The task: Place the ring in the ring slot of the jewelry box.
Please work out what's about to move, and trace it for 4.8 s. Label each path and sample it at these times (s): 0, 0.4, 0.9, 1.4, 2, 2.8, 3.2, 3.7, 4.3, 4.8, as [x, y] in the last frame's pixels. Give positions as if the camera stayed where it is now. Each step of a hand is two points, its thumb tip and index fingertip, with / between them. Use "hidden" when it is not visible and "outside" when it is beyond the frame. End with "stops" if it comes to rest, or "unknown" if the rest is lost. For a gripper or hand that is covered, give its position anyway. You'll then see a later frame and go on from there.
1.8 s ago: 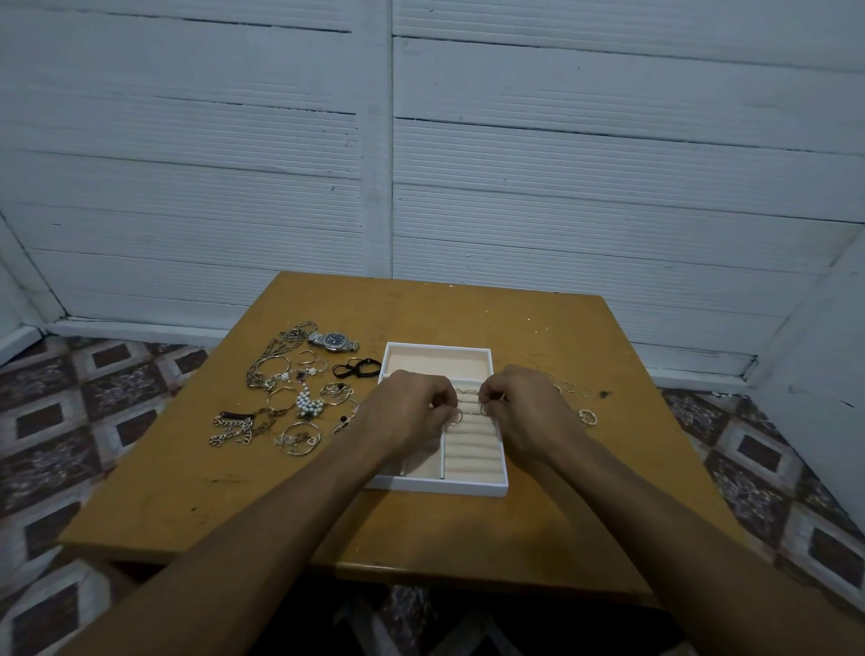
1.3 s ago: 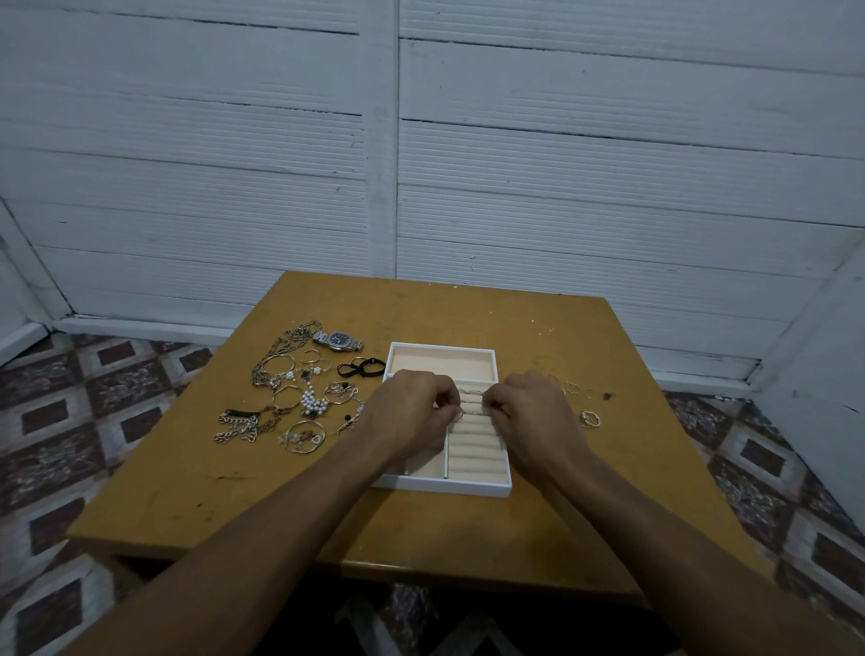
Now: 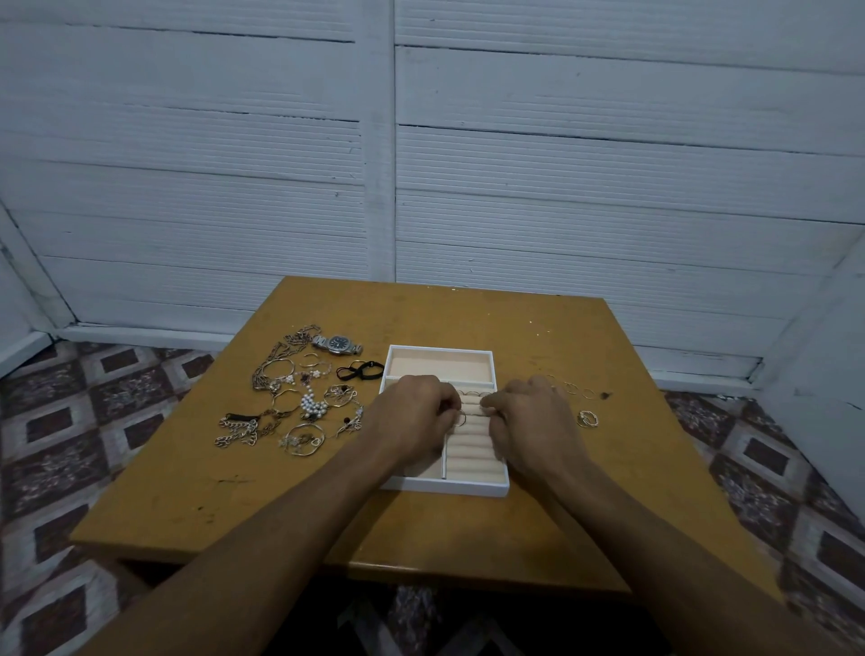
thin gold ring: hidden hidden hidden [554, 379] [553, 378] [532, 364] [476, 381] [472, 408] [470, 418] [473, 422]
thin gold ring: hidden hidden hidden hidden [591, 397] [590, 392] [537, 397] [500, 406] stops
left hand: [458, 406]/[459, 407] [458, 407]/[458, 405] [452, 423]/[462, 416] [536, 388]/[534, 383] [550, 372]/[552, 367] [526, 352]/[527, 351] [474, 372]/[476, 372] [471, 395]/[477, 394] [465, 411]/[478, 406] [460, 430]/[486, 407]
right hand: [495, 406]/[481, 398] [526, 399]/[514, 394] [577, 390]/[569, 383] [610, 400]/[602, 390] [585, 391]/[589, 385] [597, 385]/[593, 388] [539, 384]/[532, 389] [509, 396]/[503, 405] stops

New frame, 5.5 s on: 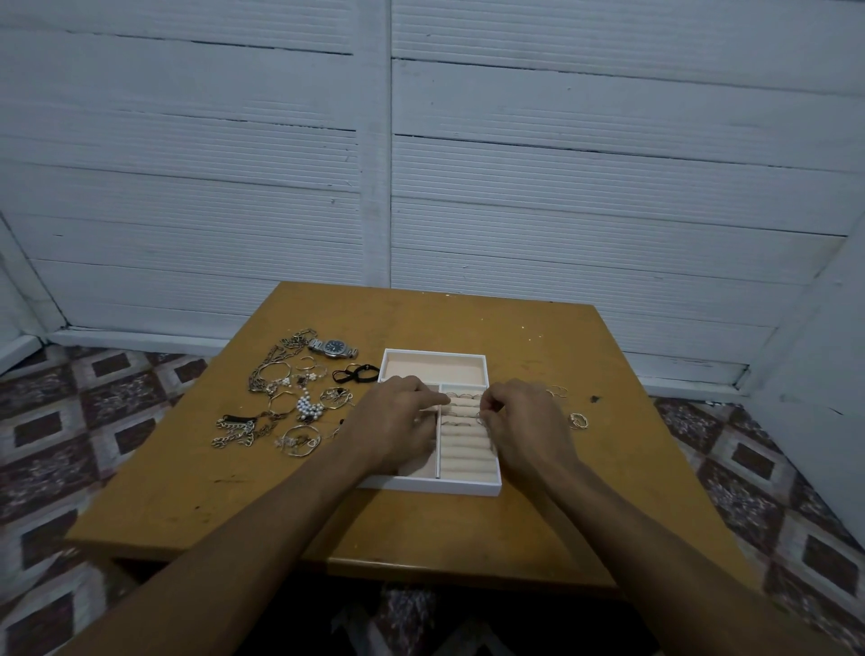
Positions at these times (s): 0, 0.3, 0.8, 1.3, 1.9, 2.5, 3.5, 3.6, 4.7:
chunky dark metal ring: [549, 394] [549, 394] [549, 394] [549, 394] [547, 396] [553, 398] [552, 399] [554, 401] [550, 418]
chunky shiny ring: [578, 421] [578, 421] [578, 421] [578, 421] [578, 421] [578, 418] [586, 411] [586, 411] [594, 411]
left hand: [437, 408]/[448, 389] [438, 413]/[444, 393] [444, 415]/[454, 395] [525, 397]/[523, 380] [555, 401]/[543, 386] [557, 391]/[545, 392] [553, 392]/[545, 391] [550, 391]/[545, 393] [552, 421]/[552, 410]
right hand: [487, 404]/[483, 411] [481, 408]/[474, 411] [493, 422]/[476, 411] [556, 419]/[549, 399] [570, 415]/[581, 401] [576, 413]/[578, 411] [589, 406]/[587, 411] [587, 406]/[587, 411] [596, 411]/[591, 410]

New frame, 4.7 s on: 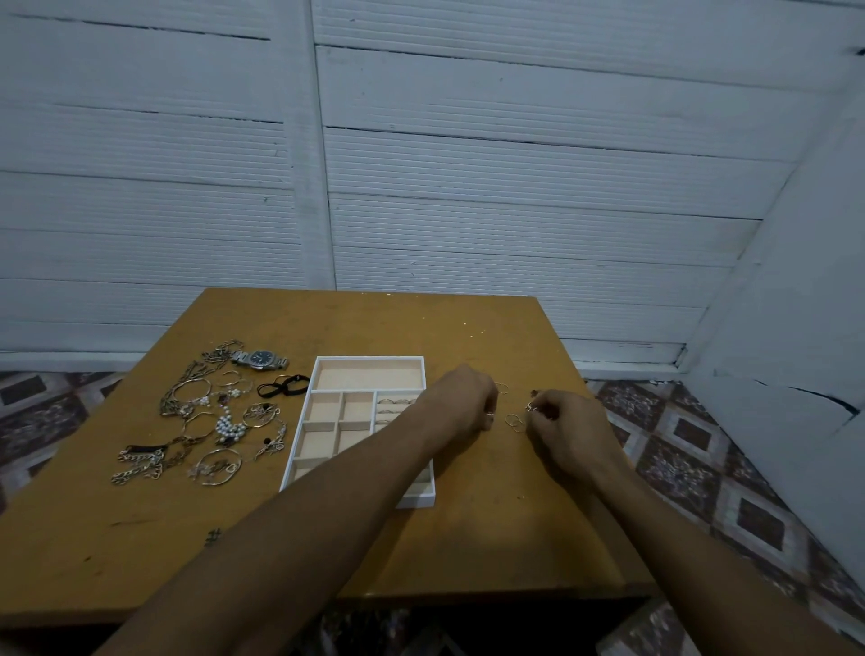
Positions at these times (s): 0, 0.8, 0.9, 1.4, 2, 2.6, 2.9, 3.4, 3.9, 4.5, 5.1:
chunky dark metal ring: [489, 417] [388, 429] [383, 438] stops
chunky shiny ring: [531, 407] [469, 418] [460, 419] [455, 425] [440, 427] [426, 424] [419, 431] [408, 437] stops
left hand: [491, 420]/[491, 408] [394, 433]/[387, 421] [390, 440]/[382, 428] [381, 436]/[387, 421] [381, 439]/[393, 429] [384, 431]/[400, 428] [389, 434]/[397, 422] [364, 429]/[369, 423] [375, 428]/[379, 426] [384, 425]/[388, 424] [388, 424]/[390, 423]
right hand: [533, 407]/[530, 405] [471, 410]/[465, 411] [463, 411]/[457, 413] [458, 414]/[449, 415] [447, 418]/[437, 421] [434, 418]/[424, 419] [427, 421]/[418, 425] [412, 430]/[407, 428] [417, 433]/[410, 428] [417, 430]/[415, 436] [418, 428]/[420, 424]

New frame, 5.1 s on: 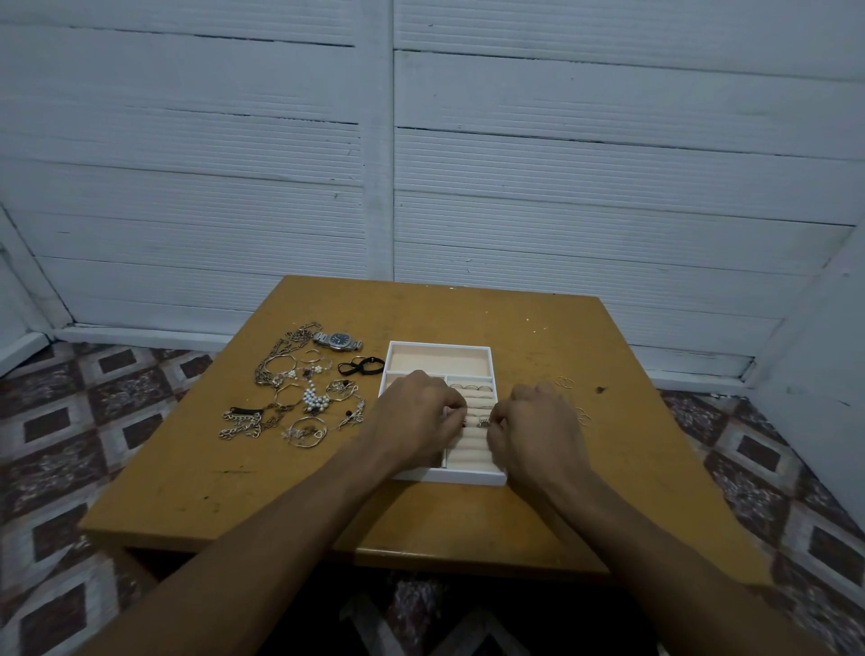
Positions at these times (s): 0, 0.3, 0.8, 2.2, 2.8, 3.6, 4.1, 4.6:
thin gold ring: hidden hidden hidden [586, 419] [586, 420] [462, 425] [460, 431] [458, 433]
thin gold ring: hidden hidden [583, 419] [603, 432] [598, 432] [505, 415] [503, 419] [494, 423]
left hand: [463, 405]/[462, 406] [488, 392]/[487, 388] [567, 409]/[561, 393] [584, 414]/[578, 403] [581, 421]/[578, 412] [462, 420]/[463, 419] [459, 421]/[468, 415] [441, 441]/[467, 419]
right hand: [491, 411]/[490, 409] [523, 407]/[522, 395] [584, 421]/[593, 408] [610, 425]/[609, 430] [599, 427]/[603, 429] [514, 413]/[505, 416] [507, 415]/[503, 418] [501, 417]/[491, 423]

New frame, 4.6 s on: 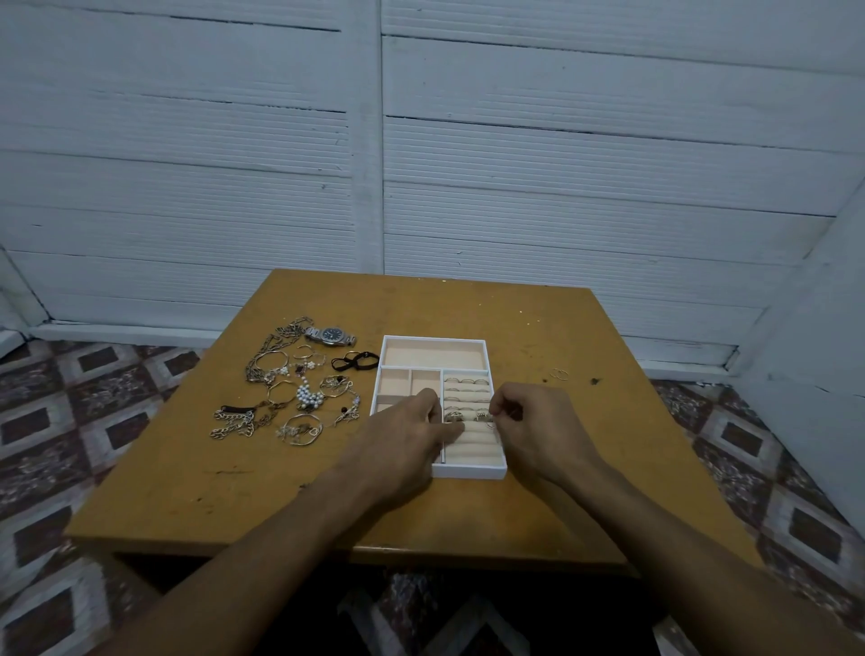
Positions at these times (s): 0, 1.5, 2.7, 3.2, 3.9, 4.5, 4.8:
thin gold ring: [549, 379] [549, 379] [555, 374] [556, 374] [500, 373] [462, 423] [455, 425]
thin gold ring: [560, 373] [560, 373] [566, 375] [563, 372] [557, 378] [544, 406] [498, 401]
left hand: [440, 435]/[465, 414] [489, 403]/[488, 386] [555, 372]/[553, 364] [558, 370]/[552, 364] [493, 359]/[497, 359] [460, 414]/[460, 414] [455, 417]/[456, 417]
right hand: [499, 411]/[489, 417] [525, 416]/[509, 400] [566, 370]/[563, 371] [565, 371]/[559, 370] [558, 375]/[555, 372] [546, 396]/[539, 399] [508, 400]/[499, 399]

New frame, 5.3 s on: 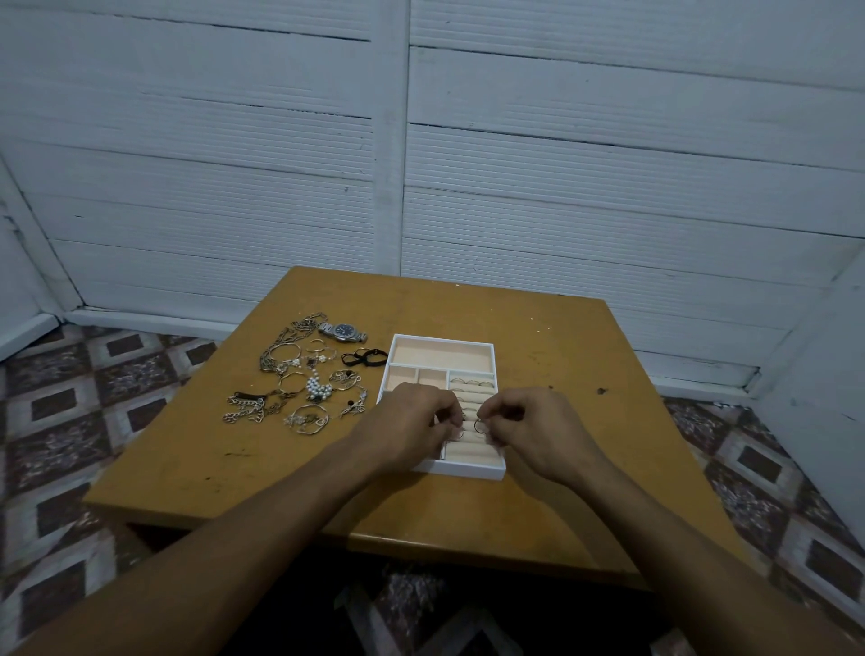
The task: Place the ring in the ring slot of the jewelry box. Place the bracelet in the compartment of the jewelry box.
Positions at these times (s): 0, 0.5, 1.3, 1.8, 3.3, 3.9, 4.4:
left hand: [460, 425]/[460, 423] [453, 426]/[467, 421] [436, 437]/[456, 428] [438, 443]/[446, 419] [331, 426]/[315, 377] [326, 416]/[311, 370] [325, 413]/[312, 367]
right hand: [493, 419]/[479, 420] [496, 418]/[482, 419] [490, 423]/[480, 421] [493, 441]/[478, 425] [356, 404]/[346, 393] [328, 386]/[341, 363] [328, 388]/[343, 371]

